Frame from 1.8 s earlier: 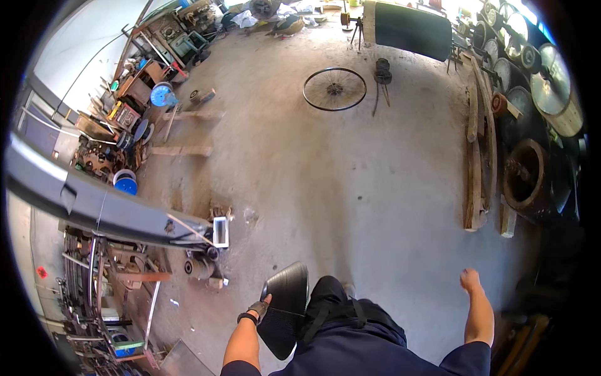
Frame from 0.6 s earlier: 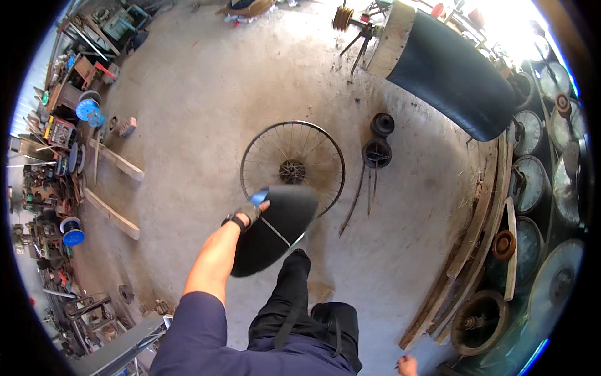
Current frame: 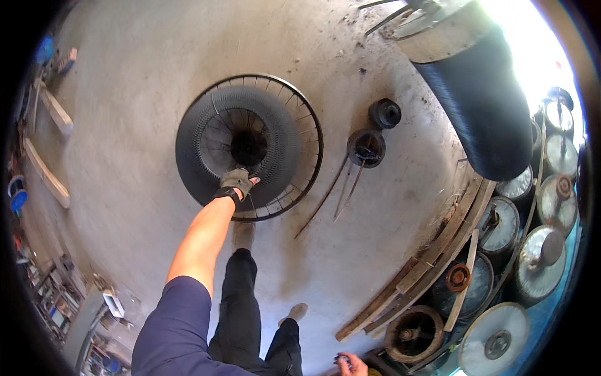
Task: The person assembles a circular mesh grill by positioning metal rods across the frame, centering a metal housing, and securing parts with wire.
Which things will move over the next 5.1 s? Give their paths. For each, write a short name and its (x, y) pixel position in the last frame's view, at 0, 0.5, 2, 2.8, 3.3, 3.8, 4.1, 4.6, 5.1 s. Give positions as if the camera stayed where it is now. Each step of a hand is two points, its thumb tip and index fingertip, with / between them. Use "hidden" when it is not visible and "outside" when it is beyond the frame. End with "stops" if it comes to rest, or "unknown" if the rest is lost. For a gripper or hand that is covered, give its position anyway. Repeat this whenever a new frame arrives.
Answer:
dark ring-shaped stack of wire mesh: (239, 148) (246, 139) (244, 137) (249, 137) stops
left hand: (258, 179)/(243, 175) (248, 183)/(241, 164) (323, 219)/(323, 216) (331, 226)/(330, 221) (336, 224)/(334, 220) (340, 219)/(337, 215) (341, 213)/(339, 211) stops
right hand: (342, 362)/(341, 357) (362, 321)/(361, 322) (259, 172)/(267, 159) (262, 174)/(269, 161) (238, 172)/(240, 167) (234, 169)/(235, 165) (233, 166)/(233, 162) (229, 165)/(235, 163) (233, 159)/(236, 158)

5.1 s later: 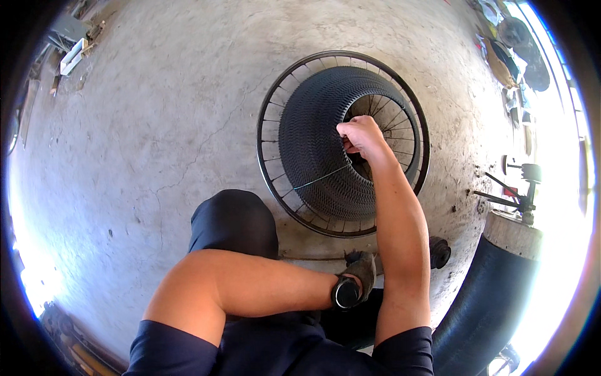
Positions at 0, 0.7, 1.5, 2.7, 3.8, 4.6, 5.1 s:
straight rusty flat metal rod: (359, 280) (359, 280) (359, 280) (430, 186) (371, 136) (380, 141) (373, 144)
left hand: (355, 287)/(352, 283) (358, 287)/(355, 283) (317, 304)/(318, 298) (328, 304)/(323, 301) (338, 297)/(335, 293) (339, 289)/(339, 285) (343, 294)/(344, 287)
right hand: (343, 131)/(346, 135) (344, 132)/(347, 134) (387, 257)/(388, 249) (423, 173)/(427, 160) (366, 139)/(373, 143) (377, 136)/(373, 141) (372, 134)/(369, 144)

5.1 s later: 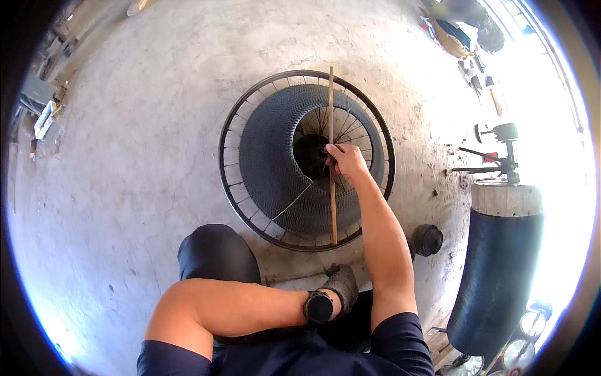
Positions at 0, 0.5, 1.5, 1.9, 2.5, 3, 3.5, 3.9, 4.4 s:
slightly bent rusty flat metal rod: (315, 275) (315, 275) (290, 216) (321, 146) stops
large rusty metal pulley housing: (409, 250) (409, 250) (409, 250) (409, 250) (409, 250) (409, 250) (409, 250) (409, 250) (422, 275)
dark-handled pliers: hidden hidden hidden hidden hidden (390, 255) (391, 251) (340, 265) (340, 267)
left hand: (338, 303)/(338, 297) (324, 323)/(325, 315) (316, 321)/(315, 317) (320, 310)/(321, 305) (320, 303)/(316, 299) (317, 304)/(318, 300) (321, 299)/(318, 297) (324, 296)/(321, 294) (327, 297)/(324, 295)
right hand: (330, 147)/(330, 156) (361, 259)/(364, 254) (341, 236)/(339, 226) (347, 150)/(341, 145) (360, 166)/(356, 154) (396, 274)/(405, 271) (386, 259)/(395, 249) (332, 279)/(333, 271) (374, 265)/(394, 252)

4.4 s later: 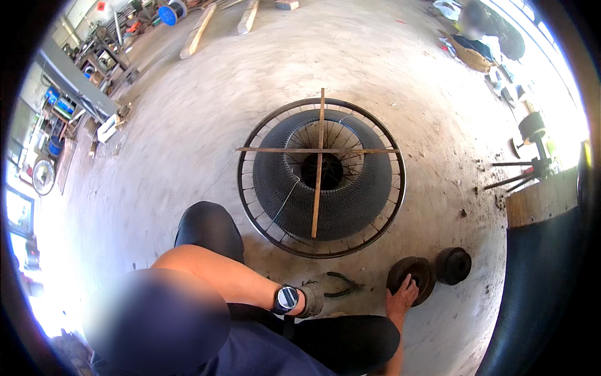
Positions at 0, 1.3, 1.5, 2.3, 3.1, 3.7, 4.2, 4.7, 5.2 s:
large rusty metal pulley housing: (410, 281) (356, 216) (330, 153) (328, 147) stops
left hand: (314, 305)/(313, 304) (327, 328)/(322, 326) (328, 336)/(329, 330) (309, 322)/(312, 317) (320, 321)/(319, 317) (289, 312)/(293, 308) (302, 306)/(309, 299) (313, 318)/(312, 314) (311, 331)/(316, 327)
right hand: (388, 291)/(411, 277) (371, 255)/(356, 216) (340, 192)/(322, 153) (326, 183)/(313, 147) (371, 244)/(377, 240) (372, 252)/(378, 251) (370, 243)/(375, 252) (362, 233)/(368, 235) (301, 183)/(306, 187)

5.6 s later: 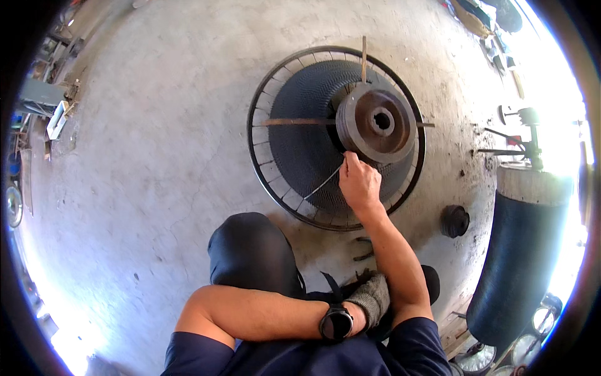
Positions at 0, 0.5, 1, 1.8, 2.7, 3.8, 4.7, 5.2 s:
dark-handled pliers: (364, 248) (364, 248) (369, 247) (364, 173) (357, 169) (354, 164) stops
left hand: (377, 303)/(377, 298) (373, 319)/(370, 314) (373, 317)/(373, 308) (383, 348)/(385, 341) (381, 330)/(380, 323) (380, 324)/(376, 316) (376, 323)/(373, 316) (373, 322)/(370, 314)
right hand: (346, 163)/(347, 160) (366, 252)/(372, 259) (366, 239)/(368, 251) (377, 198)/(377, 185) (366, 194)/(371, 183) (362, 184)/(368, 177) (362, 190)/(365, 179) (352, 185)/(360, 176)

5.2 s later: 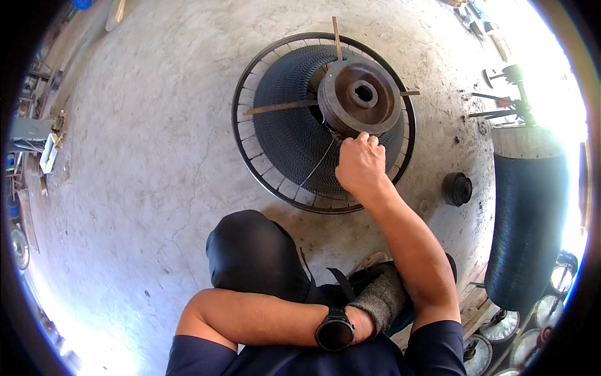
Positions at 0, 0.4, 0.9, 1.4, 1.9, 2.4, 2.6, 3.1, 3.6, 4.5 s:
dark-handled pliers: (344, 140) (346, 151) (349, 149) (356, 151) (367, 149) (384, 158) (406, 169) (379, 222) (412, 226) (412, 226)
thin silver tie wire: (319, 163) (319, 163) (319, 163) (319, 163) (319, 163) (320, 158) (321, 158) (322, 156) (333, 139) (321, 156)
left hand: (390, 303)/(386, 296) (387, 302)/(383, 295) (379, 234)/(378, 220) (309, 117)/(304, 113) (311, 120)/(307, 114) (314, 130)/(308, 128) (316, 135)/(310, 136) (321, 123)/(315, 121) (330, 143)/(329, 139) (312, 127)/(307, 120)
right hand: (347, 163)/(354, 154) (354, 173)/(356, 159) (358, 173)/(356, 158) (352, 176)/(353, 160) (351, 174)/(351, 163) (378, 172)/(375, 164) (409, 188)/(408, 180) (384, 228)/(383, 226) (339, 158)/(339, 146) (335, 146)/(335, 146)

